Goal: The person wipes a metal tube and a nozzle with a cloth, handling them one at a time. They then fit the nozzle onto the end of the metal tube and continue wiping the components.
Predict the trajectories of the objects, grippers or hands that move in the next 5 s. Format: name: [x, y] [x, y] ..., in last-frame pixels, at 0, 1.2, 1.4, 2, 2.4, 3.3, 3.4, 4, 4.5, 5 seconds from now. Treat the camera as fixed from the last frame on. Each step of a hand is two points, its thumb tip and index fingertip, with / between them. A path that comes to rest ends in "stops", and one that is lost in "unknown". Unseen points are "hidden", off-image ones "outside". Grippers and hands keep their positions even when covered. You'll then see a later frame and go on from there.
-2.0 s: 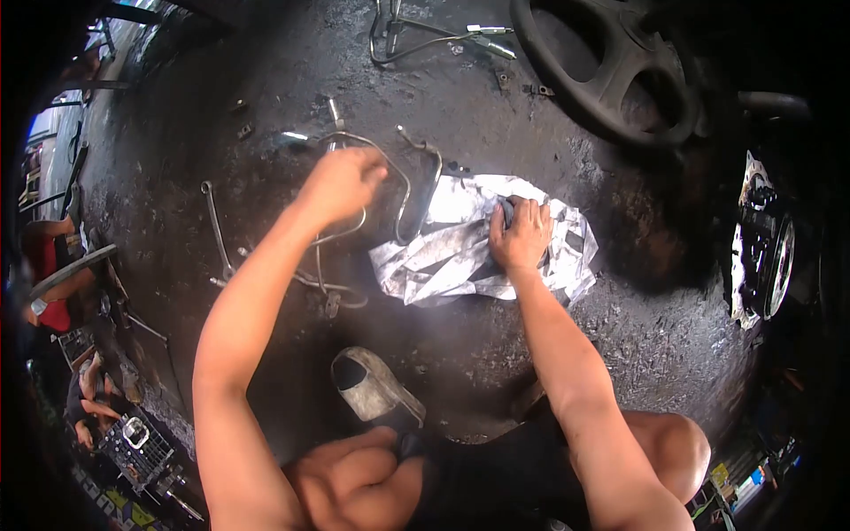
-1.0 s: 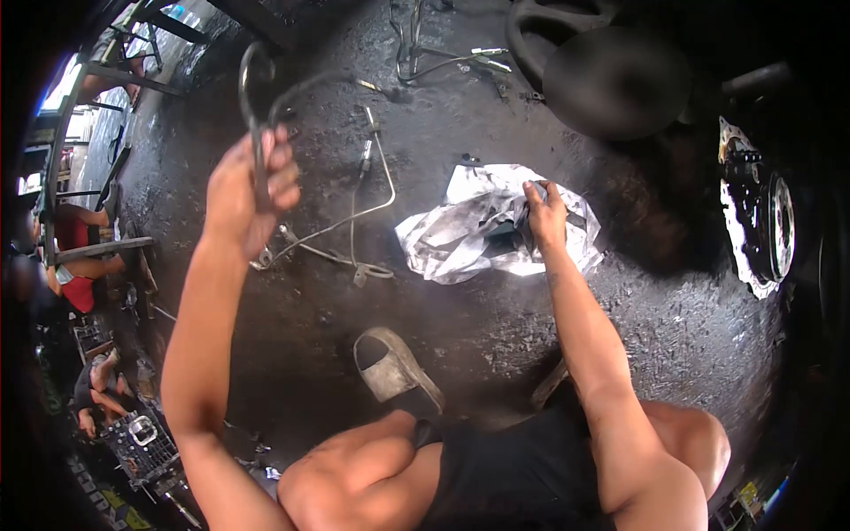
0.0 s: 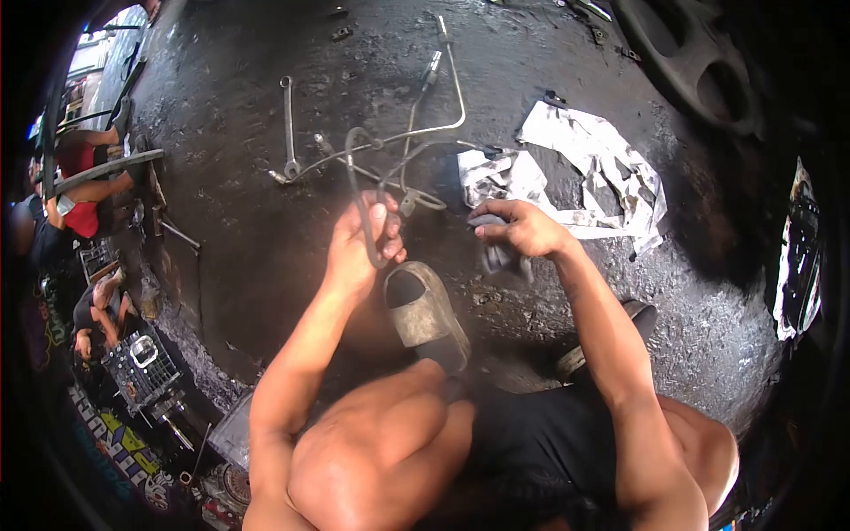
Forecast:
bent metal tube with end fittings: [368, 226] [409, 217] [408, 216] [423, 216] [399, 211] [398, 201] [390, 201] [413, 216] [381, 190] [411, 201]
stained white cloth rag: [531, 206] [516, 197] [517, 193] [524, 182] [508, 180] [533, 175] [512, 177] [546, 183] [552, 177] [518, 161]
left hand: [381, 200]/[391, 205] [421, 224]/[426, 219] [424, 222]/[430, 216] [427, 221]/[432, 215] [420, 206]/[426, 206] [416, 203]/[426, 201] [411, 203]/[421, 201] [389, 206]/[424, 204] [415, 220]/[397, 167] [441, 222]/[432, 192]
right hand: [479, 230]/[474, 218] [506, 152]/[498, 162] [515, 159]/[514, 145] [496, 133]/[497, 125] [439, 158]/[442, 150] [439, 140]/[447, 140] [423, 162]/[433, 160] [572, 144]/[571, 135] [579, 168]/[577, 168] [485, 144]/[481, 122]

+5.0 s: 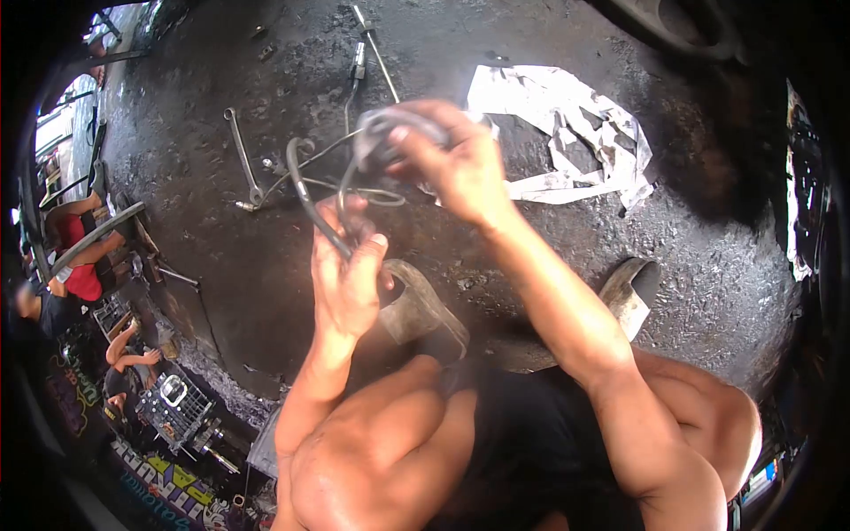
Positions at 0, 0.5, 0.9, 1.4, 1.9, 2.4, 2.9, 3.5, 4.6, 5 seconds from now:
bent metal tube with end fittings: [340, 219] [334, 211] [338, 214] [328, 215] [341, 169] [345, 180] [338, 211] [320, 211] [342, 212] [335, 205]
stained white cloth rag: [458, 139] [510, 148] [494, 145] [408, 153] [436, 157] [419, 170] [453, 151] [404, 178] [432, 157] [438, 150]
left hand: [374, 233]/[362, 203] [364, 234]/[353, 191] [372, 238]/[359, 191] [354, 230]/[351, 204] [374, 223]/[344, 205] [372, 230]/[351, 207] [359, 227]/[353, 209] [346, 229]/[343, 203] [371, 241]/[365, 210] [367, 238]/[362, 209]
right hand: [402, 138]/[395, 113] [542, 134]/[542, 119] [474, 155]/[470, 132] [368, 146]/[348, 135] [377, 124]/[381, 120] [347, 156]/[358, 145] [369, 139]/[366, 115] [347, 176]/[339, 156] [382, 146]/[380, 128] [389, 126]/[386, 108]

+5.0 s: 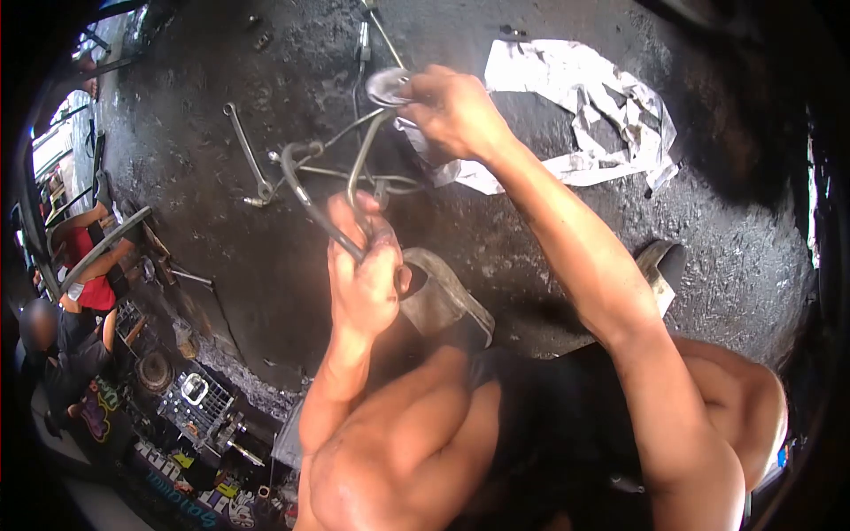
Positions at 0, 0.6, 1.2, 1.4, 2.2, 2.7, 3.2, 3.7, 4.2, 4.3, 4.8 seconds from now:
bent metal tube with end fittings: [351, 199] [354, 200] [348, 199] [349, 201] [430, 216] [397, 213] [386, 208] [368, 207] [365, 222] [362, 223] [355, 238]
stained white cloth rag: [458, 133] [458, 136] [467, 131] [450, 132] [541, 122] [534, 124] [518, 126] [502, 131] [517, 157] [507, 148] [517, 141]
left hand: [388, 234]/[381, 201] [390, 242]/[377, 202] [387, 251]/[372, 205] [389, 253]/[373, 208] [452, 273]/[427, 236] [398, 212]/[402, 191] [384, 204]/[396, 188] [365, 203]/[382, 191] [355, 228]/[381, 205] [350, 233]/[378, 207] [338, 248]/[372, 223]
right hand: [403, 109]/[398, 90] [407, 109]/[395, 92] [413, 98]/[393, 84] [403, 113]/[381, 99] [574, 112]/[576, 78] [535, 84]/[525, 58] [432, 122]/[421, 105] [448, 105]/[433, 87] [490, 111]/[488, 123] [496, 91]/[479, 100] [508, 77]/[487, 63]

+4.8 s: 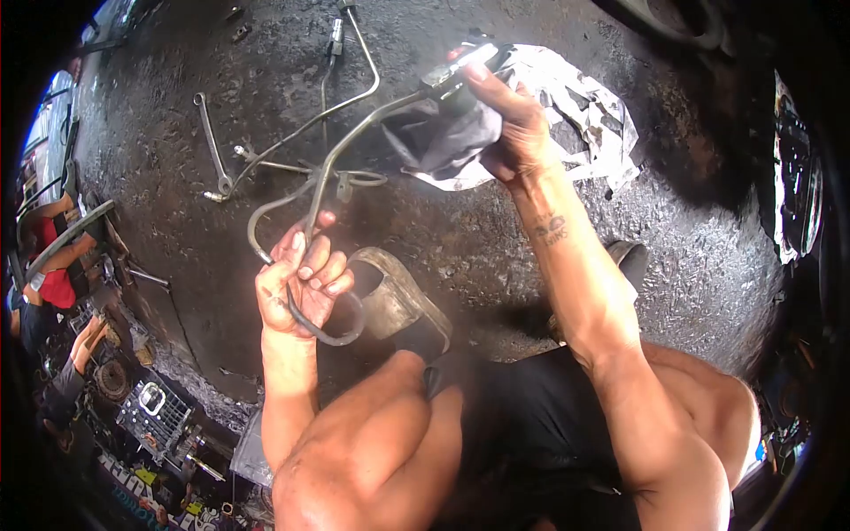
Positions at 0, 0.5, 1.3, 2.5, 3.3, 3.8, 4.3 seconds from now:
bent metal tube with end fittings: [311, 223] [307, 214] [292, 211] [361, 217] [333, 203] [295, 169] [337, 194]
stained white cloth rag: [478, 126] [434, 102] [482, 108] [418, 120] [406, 100] [477, 82] [435, 91]
left hand: [293, 234]/[329, 209] [299, 227]/[320, 191] [280, 223]/[315, 186] [358, 226]/[352, 192] [333, 216]/[330, 182] [290, 217]/[300, 185] [353, 236]/[349, 197]
right hand: [473, 62]/[454, 53] [444, 84]/[422, 77] [501, 56]/[484, 51] [415, 39]/[411, 48] [415, 14]/[403, 21] [494, 53]/[454, 36] [420, 38]/[386, 43]

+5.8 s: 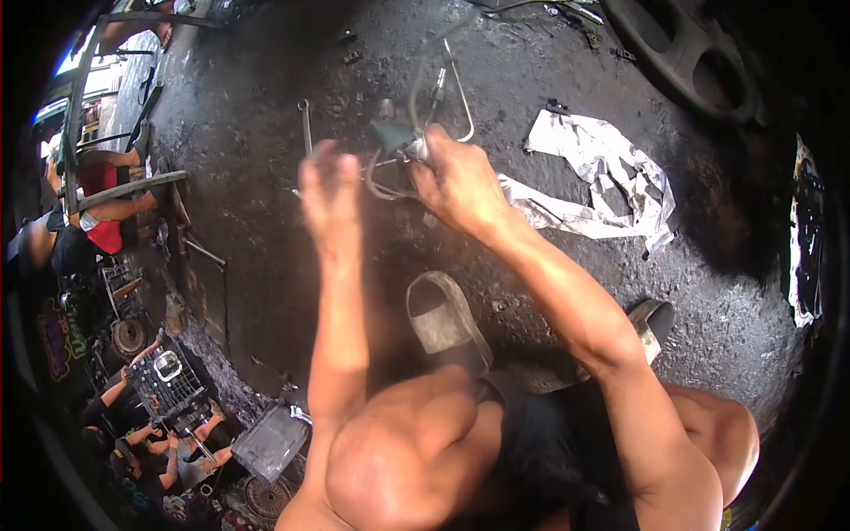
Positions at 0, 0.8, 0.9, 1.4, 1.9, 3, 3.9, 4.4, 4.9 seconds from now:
bent metal tube with end fittings: [409, 139] [398, 188] [411, 181] [451, 168] [457, 203] [435, 183] [407, 199] [449, 207] [437, 200]
stained white cloth rag: [498, 186] [503, 188] [502, 186] [517, 187] [500, 173] [513, 194] [521, 188] [546, 188] [518, 191]
left hand: [334, 152]/[333, 139] [311, 154]/[369, 132] [335, 177]/[375, 149] [412, 196]/[424, 198] [442, 204]/[440, 216] [404, 199]/[417, 204] [396, 285]/[414, 240] [380, 204]/[384, 176] [412, 198]/[412, 185]
right hand: [413, 164]/[423, 151] [437, 217]/[440, 198] [439, 214]/[444, 196] [444, 182]/[457, 189] [483, 108]/[466, 120] [433, 193]/[449, 191] [467, 221]/[460, 204] [515, 204]/[512, 190] [447, 203]/[454, 192]

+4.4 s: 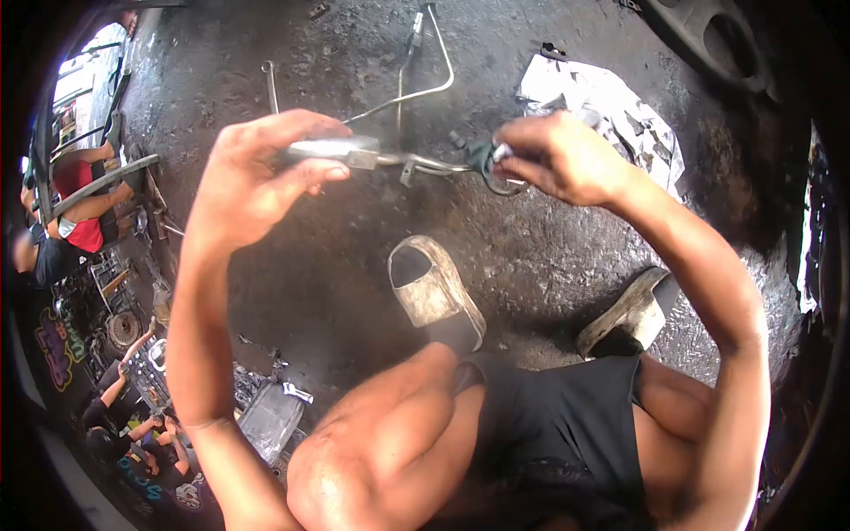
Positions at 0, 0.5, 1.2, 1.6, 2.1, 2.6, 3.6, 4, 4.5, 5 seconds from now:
bent metal tube with end fittings: [425, 163] [411, 156] [404, 156] [396, 152] [428, 166] [428, 186] [413, 176] [400, 159] [395, 159] [425, 175]
stained white cloth rag: [545, 139] [511, 142] [499, 144] [501, 141] [491, 121] [523, 159] [496, 133] [498, 144] [479, 145] [487, 128]
left hand: [337, 165]/[341, 130] [379, 155]/[379, 140] [397, 163]/[389, 149] [391, 146]/[387, 147] [389, 152]/[387, 144] [412, 128]/[384, 140] [370, 128]/[357, 160] [380, 129]/[361, 168] [376, 124]/[357, 171] [405, 146]/[371, 155]
right hand: [507, 157]/[503, 142] [424, 158]/[431, 145] [434, 138]/[432, 122] [413, 154]/[411, 133] [439, 87]/[431, 86] [436, 142]/[421, 113] [445, 121]/[446, 100] [408, 150]/[409, 138] [406, 192]/[406, 136] [456, 98]/[443, 83]

